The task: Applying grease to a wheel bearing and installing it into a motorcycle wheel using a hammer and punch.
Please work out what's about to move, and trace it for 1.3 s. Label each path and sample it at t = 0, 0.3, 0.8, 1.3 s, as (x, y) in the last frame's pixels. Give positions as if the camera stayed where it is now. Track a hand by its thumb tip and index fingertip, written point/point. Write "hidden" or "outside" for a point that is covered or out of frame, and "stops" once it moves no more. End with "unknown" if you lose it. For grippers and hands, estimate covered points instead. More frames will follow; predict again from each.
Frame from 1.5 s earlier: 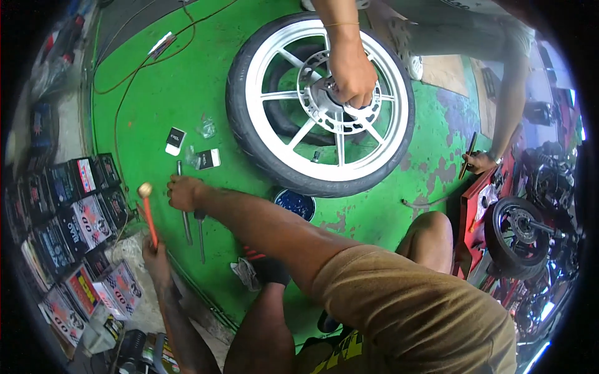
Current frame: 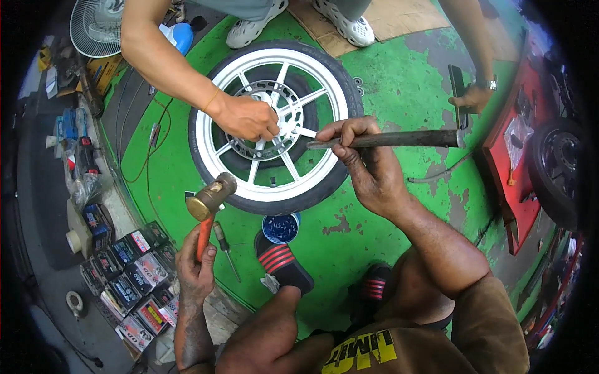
brass hammer with orange handle: (207, 217) (224, 212) (238, 217) (209, 221)
left hand: (212, 247)/(204, 228) (217, 244)/(210, 223) (236, 248)/(231, 230) (217, 249)/(209, 231)
right hand: (337, 146)/(343, 146) (342, 154)/(346, 148) (328, 152)/(323, 141) (332, 150)/(330, 135)

